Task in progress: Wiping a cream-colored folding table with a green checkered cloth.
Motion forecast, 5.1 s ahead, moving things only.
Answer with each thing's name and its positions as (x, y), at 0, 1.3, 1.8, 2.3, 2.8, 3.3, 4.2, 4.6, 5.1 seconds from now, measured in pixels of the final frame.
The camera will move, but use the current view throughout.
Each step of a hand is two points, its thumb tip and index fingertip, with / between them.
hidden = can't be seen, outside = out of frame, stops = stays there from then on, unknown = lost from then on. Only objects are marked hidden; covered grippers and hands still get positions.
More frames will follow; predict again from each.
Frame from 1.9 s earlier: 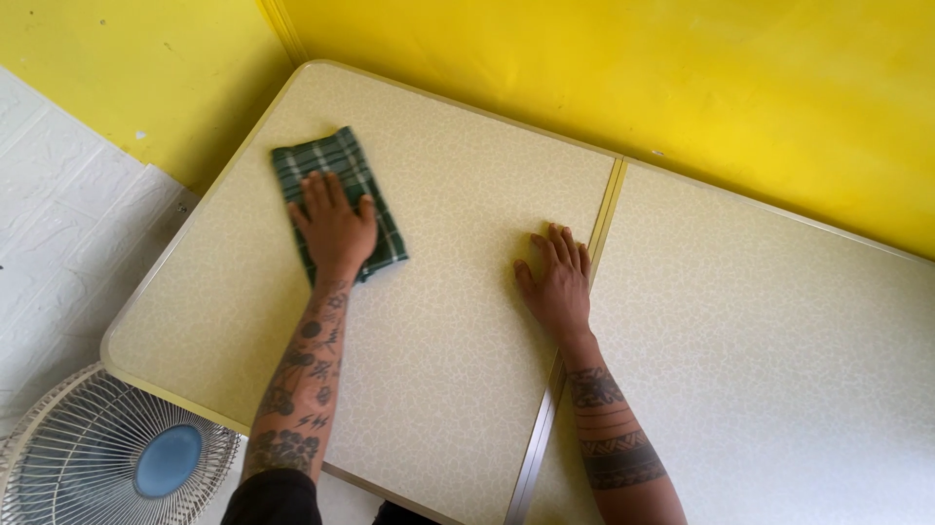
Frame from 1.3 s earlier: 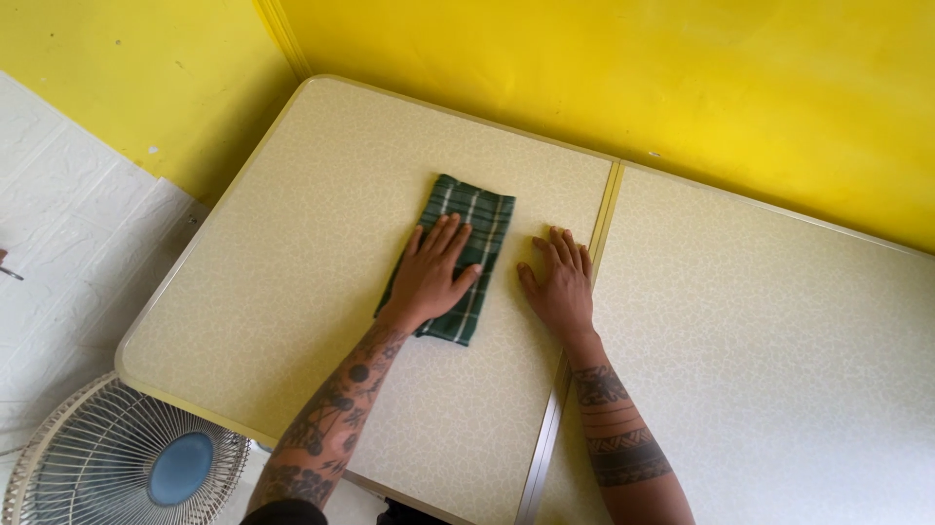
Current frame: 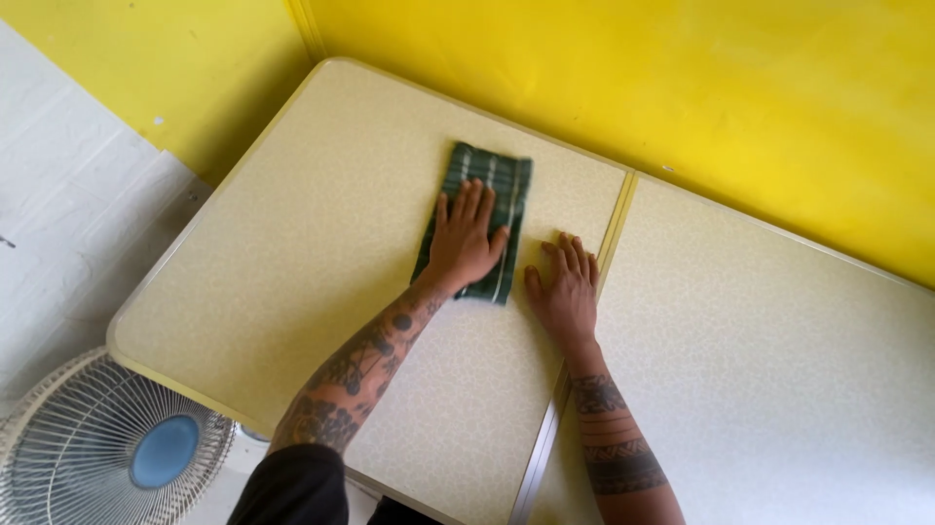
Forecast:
green checkered cloth: (475, 223) (411, 194) (448, 266) (314, 212) (402, 171) (464, 261) (338, 168) (472, 190) (604, 311)
left hand: (499, 225)/(477, 185) (435, 187)/(402, 158) (480, 267)/(460, 225) (343, 207)/(310, 177) (428, 165)/(398, 137) (490, 273)/(484, 228) (370, 163)/(337, 137) (499, 191)/(473, 157) (564, 253)/(586, 257)
right hand: (530, 270)/(548, 243) (532, 268)/(547, 245) (540, 272)/(548, 247) (535, 275)/(545, 245) (534, 270)/(546, 241) (535, 276)/(548, 249) (539, 274)/(555, 248) (548, 278)/(565, 250) (610, 275)/(621, 252)

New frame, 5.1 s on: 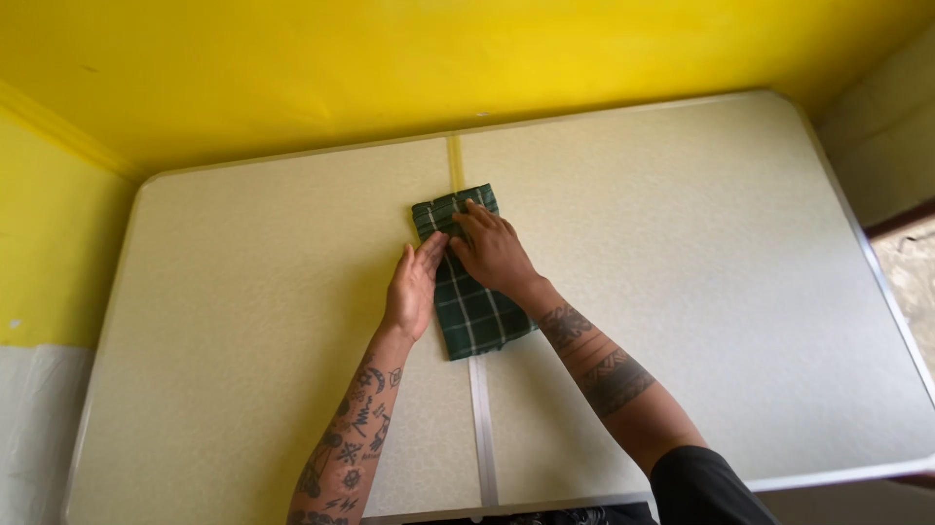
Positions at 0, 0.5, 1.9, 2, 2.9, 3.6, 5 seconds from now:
green checkered cloth: (473, 271) (628, 275) (702, 234) (747, 239) (650, 221) (800, 239) (757, 240)
left hand: (408, 245)/(440, 234) (523, 228)/(512, 204) (531, 241)/(521, 208) stops
right hand: (456, 240)/(458, 214) (612, 251)/(624, 221) (670, 233)/(657, 210) (710, 235)/(707, 209) (603, 214)/(626, 182) (763, 210)/(801, 195) (712, 217)/(744, 199)

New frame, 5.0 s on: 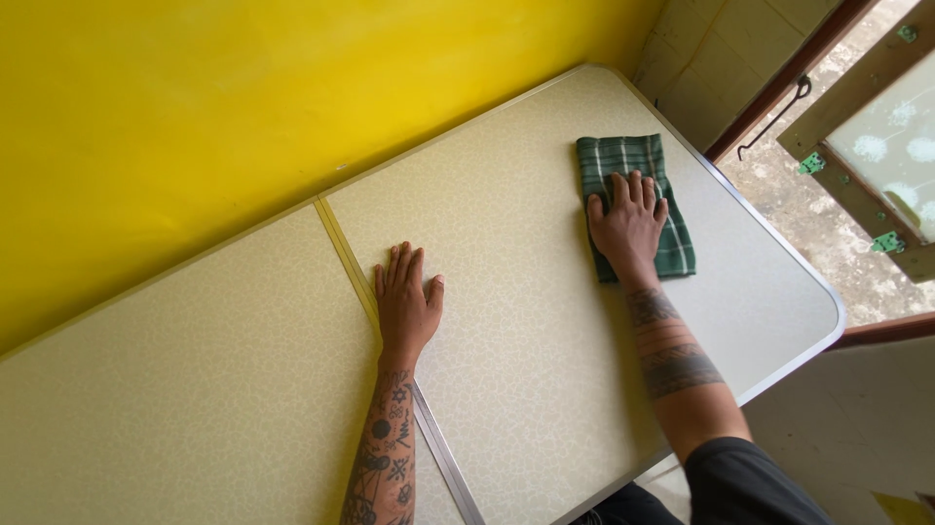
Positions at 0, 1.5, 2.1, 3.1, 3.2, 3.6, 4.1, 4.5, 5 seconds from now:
green checkered cloth: (633, 207) (543, 209) (629, 193) (508, 206) (540, 197) (656, 181) (526, 216) (584, 204) (576, 210)
left hand: (437, 275)/(416, 248) (437, 275)/(418, 247) (436, 276)/(417, 247) (434, 275)/(418, 249) (434, 275)/(418, 250) (433, 274)/(416, 249) (404, 274)/(396, 265) (409, 279)/(396, 266) (415, 280)/(389, 260)
right hand: (589, 199)/(610, 173) (504, 205)/(524, 177) (588, 189)/(607, 158) (476, 216)/(482, 183) (506, 204)/(516, 170) (626, 171)/(647, 151) (499, 212)/(519, 180) (553, 202)/(569, 172) (545, 201)/(573, 176)

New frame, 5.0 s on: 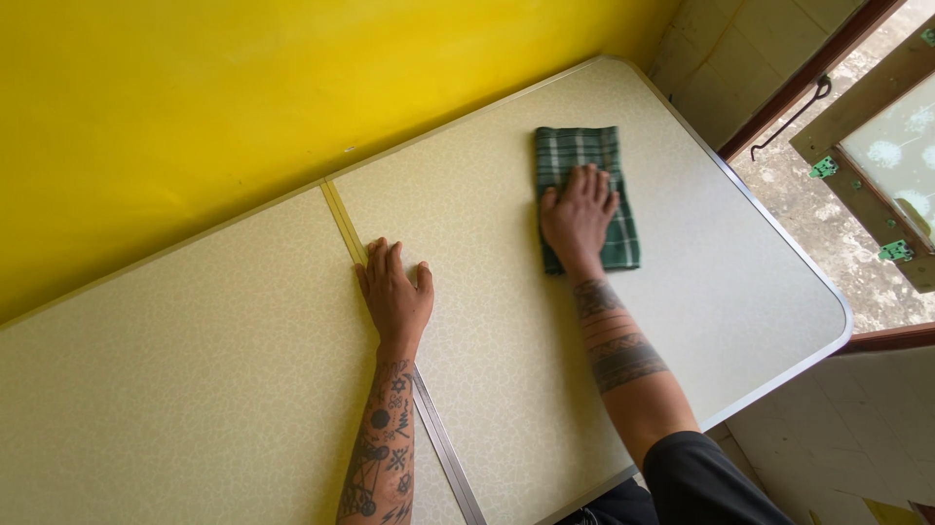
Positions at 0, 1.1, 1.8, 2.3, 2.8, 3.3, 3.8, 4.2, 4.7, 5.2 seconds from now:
green checkered cloth: (584, 198) (619, 182) (515, 215) (640, 177) (505, 212) (627, 180) (520, 187) (520, 202) (639, 168) (512, 205)
left hand: (420, 264)/(395, 243) (419, 266)/(399, 244) (368, 262)/(340, 248) (395, 266)/(343, 246) (397, 265)/(344, 244) (404, 263)/(352, 241) (428, 274)/(382, 235) (426, 273)/(384, 236) stops
right hand: (553, 188)/(582, 164) (588, 171)/(617, 148) (486, 227)/(487, 188) (608, 166)/(635, 141) (473, 214)/(490, 179) (590, 174)/(614, 148) (487, 191)/(494, 159) (492, 208)/(493, 181) (601, 164)/(614, 138) (477, 203)/(491, 175)

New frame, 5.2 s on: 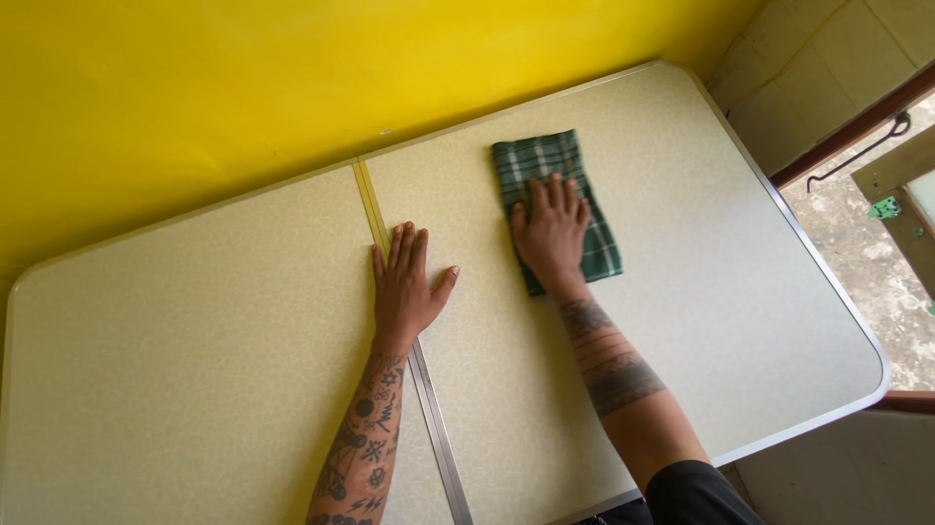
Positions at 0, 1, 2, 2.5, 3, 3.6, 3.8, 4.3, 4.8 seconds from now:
green checkered cloth: (555, 211) (683, 207) (642, 213) (702, 222) (523, 231) (642, 214) (674, 206) (548, 211) (525, 226)
left hand: (454, 268)/(420, 228) (459, 266)/(427, 228) (462, 271)/(428, 233) (462, 270)/(427, 233) (450, 265)/(425, 232) (446, 263)/(423, 232) (446, 262)/(423, 231) (438, 258)/(425, 235) (410, 247)/(403, 228)
right hand: (520, 205)/(537, 178) (656, 187)/(689, 166) (605, 200)/(631, 166) (676, 200)/(704, 176) (489, 226)/(501, 190) (604, 204)/(623, 170) (638, 192)/(662, 166) (520, 199)/(545, 170) (489, 230)/(496, 187)

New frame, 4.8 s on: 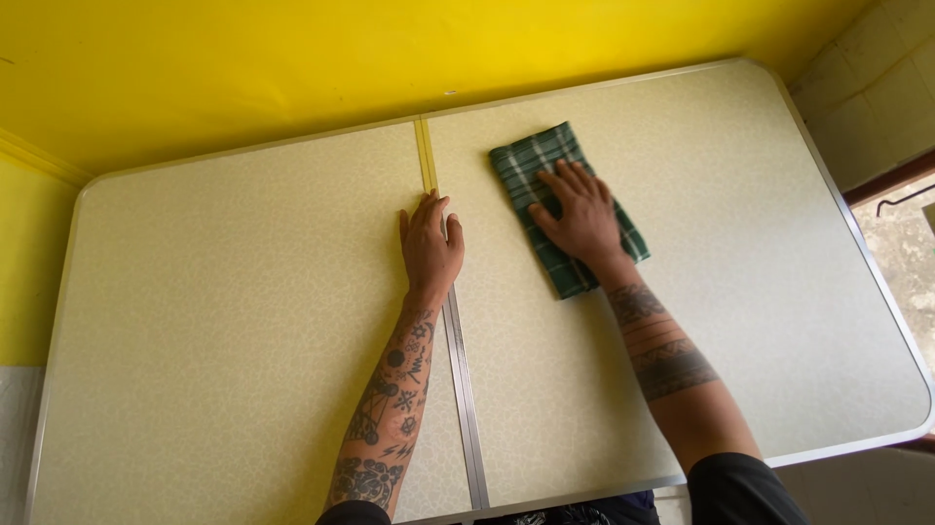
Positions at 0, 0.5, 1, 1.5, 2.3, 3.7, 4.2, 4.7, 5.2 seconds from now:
green checkered cloth: (567, 210) (741, 196) (629, 189) (632, 199) (594, 204) (615, 184) (638, 190) (782, 212) (660, 179)
left hand: (450, 217)/(445, 198) (452, 223)/(447, 201) (450, 224)/(447, 200) (457, 226)/(450, 203) (469, 228)/(448, 200) (510, 197)/(492, 166) (509, 196)/(496, 169) (518, 200)/(499, 169) (518, 206)/(497, 166)
right hand: (531, 210)/(542, 168) (708, 178)/(736, 157) (601, 169)/(634, 146) (597, 192)/(619, 156) (558, 194)/(580, 159) (624, 154)/(630, 142) (670, 170)/(696, 124) (771, 180)/(803, 170) (620, 156)/(670, 130)

